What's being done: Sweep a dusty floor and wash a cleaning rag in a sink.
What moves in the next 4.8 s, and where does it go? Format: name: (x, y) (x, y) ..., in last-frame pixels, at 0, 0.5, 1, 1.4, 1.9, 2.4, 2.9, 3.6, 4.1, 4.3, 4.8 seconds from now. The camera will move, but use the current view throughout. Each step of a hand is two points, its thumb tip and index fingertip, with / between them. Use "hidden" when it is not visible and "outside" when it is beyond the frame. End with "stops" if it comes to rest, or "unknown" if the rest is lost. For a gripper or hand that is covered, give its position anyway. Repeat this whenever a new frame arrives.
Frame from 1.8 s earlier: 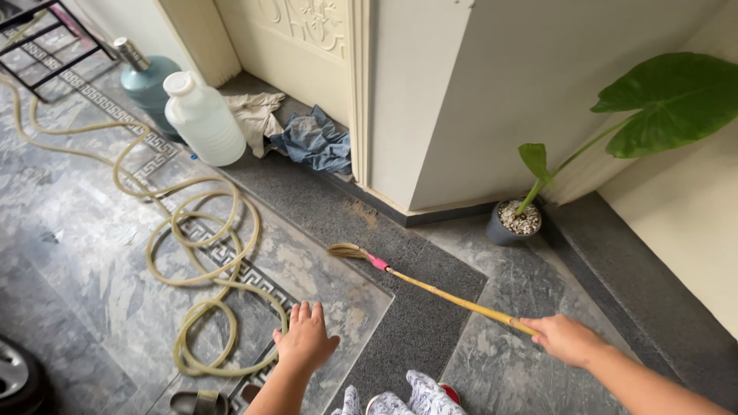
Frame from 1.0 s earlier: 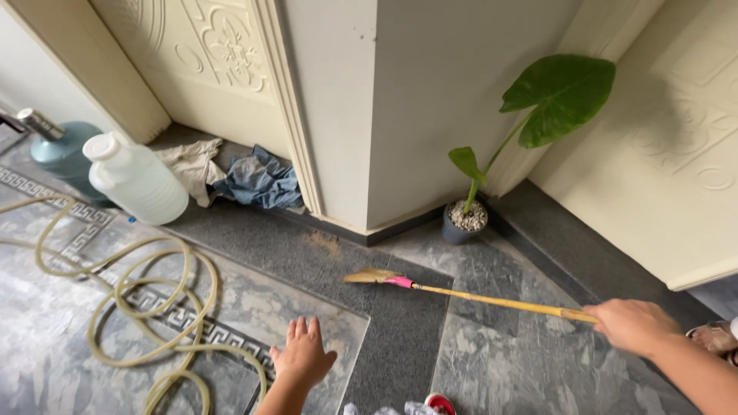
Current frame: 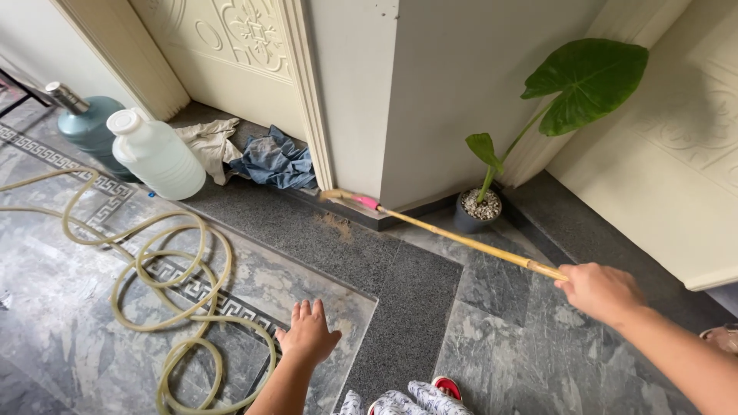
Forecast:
straw broom with yellow handle and pink collar: (438, 231) (434, 254) (542, 263) (550, 253) (544, 255) (484, 266) (513, 280) (503, 251) (452, 217) (413, 206) (365, 284)
left hand: (339, 335)/(317, 299) (349, 330)/(327, 294) (386, 319)/(362, 284) (440, 312)/(409, 279) (454, 308)/(419, 283) (456, 320)/(417, 295) (472, 311)/(436, 283) (441, 311)/(404, 288) (387, 286)/(352, 272) (377, 284)/(339, 275) (409, 307)/(373, 336)
right hand: (558, 283)/(563, 282) (553, 296)/(557, 299) (633, 317)/(642, 317) (667, 300)/(666, 298) (643, 283)/(646, 285) (592, 297)/(599, 299) (621, 306)/(624, 307) (583, 265)/(589, 264) (532, 198)/(543, 200) (504, 163)/(509, 171) (405, 237)/(422, 237)

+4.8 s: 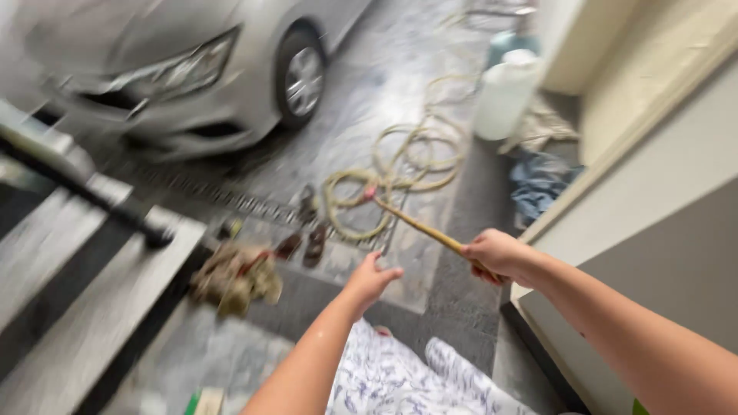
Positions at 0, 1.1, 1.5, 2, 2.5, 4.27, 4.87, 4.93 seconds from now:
straw broom with yellow handle and pink collar: (406, 219) outside outside outside outside outside outside outside
left hand: (399, 276)/(374, 256) outside outside outside outside outside outside outside
right hand: (460, 252)/(466, 273) outside outside outside outside outside outside outside

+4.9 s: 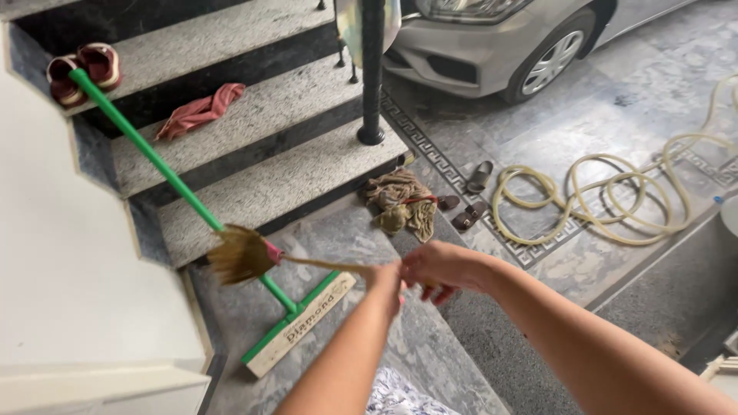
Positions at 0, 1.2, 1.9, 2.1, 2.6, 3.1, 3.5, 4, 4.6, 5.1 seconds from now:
straw broom with yellow handle and pink collar: (323, 264) (401, 275) outside outside outside outside outside outside outside (718, 188)
left hand: (400, 263)/(396, 268) (320, 332)/(291, 294) (500, 378)/(483, 323) (536, 401)/(521, 343) outside/(567, 359) (537, 370)/(531, 316) (617, 366)/(599, 325) outside/(702, 321) (674, 183)/(673, 188) (648, 112)/(667, 125)
right hand: (418, 272)/(407, 282) (469, 327)/(448, 311) outside outside outside outside outside (711, 312)/(696, 303) outside (718, 303)/(710, 304)

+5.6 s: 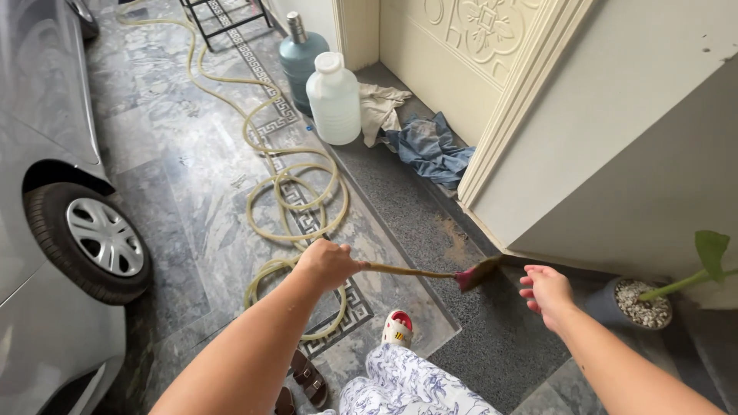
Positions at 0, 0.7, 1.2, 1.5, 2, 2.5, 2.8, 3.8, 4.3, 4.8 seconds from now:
straw broom with yellow handle and pink collar: (417, 272) (396, 218) (361, 187) (319, 173) (278, 168) (268, 166) (289, 168) (430, 165) (424, 162) (216, 189)
left hand: (345, 276)/(370, 266) (316, 204)/(336, 208) (284, 184)/(306, 185) (253, 176)/(276, 176) (192, 175)/(204, 170) (253, 203)/(260, 205) (331, 220)/(335, 221) (395, 219)/(387, 191) (385, 219)/(379, 190) (372, 216)/(363, 189)
right hand: (533, 272)/(524, 269) (494, 222)/(491, 221) (480, 216)/(478, 216) (455, 213)/(454, 213) (393, 214)/(393, 211) (303, 194)/(303, 204) (329, 207)/(328, 213) (492, 236)/(490, 234) (468, 230)/(465, 224) (388, 204)/(391, 186)

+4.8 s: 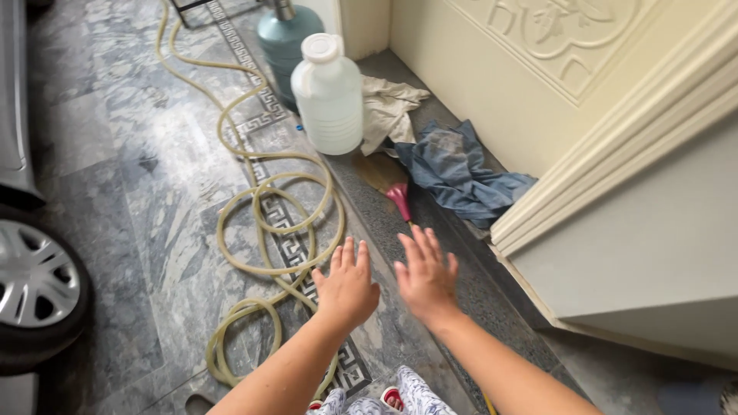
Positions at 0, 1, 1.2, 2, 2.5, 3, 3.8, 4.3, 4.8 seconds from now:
left hand: (373, 289)/(360, 242) outside outside outside outside outside outside outside outside
right hand: (398, 268)/(403, 238) (99, 376)/(64, 356) (100, 386)/(56, 376) outside outside outside outside outside outside

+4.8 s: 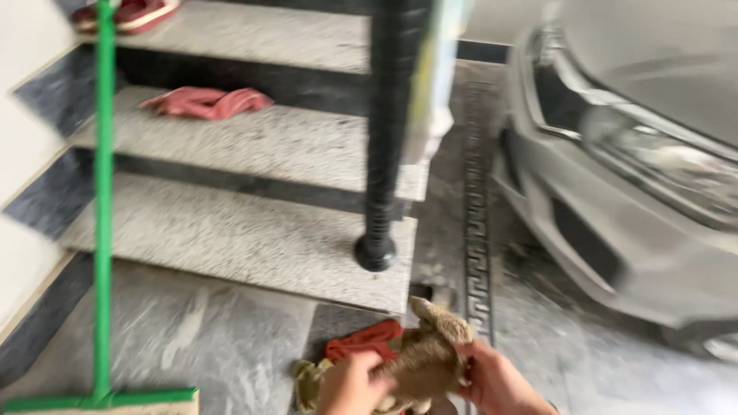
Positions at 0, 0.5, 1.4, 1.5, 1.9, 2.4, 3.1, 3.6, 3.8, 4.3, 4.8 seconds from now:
brown terry rag: (424, 357) outside outside outside outside outside outside hidden hidden hidden hidden
left hand: (396, 376)/(384, 365) (649, 368)/(638, 354) outside outside outside outside outside unknown
right hand: (462, 345)/(445, 336) outside outside outside outside outside unknown

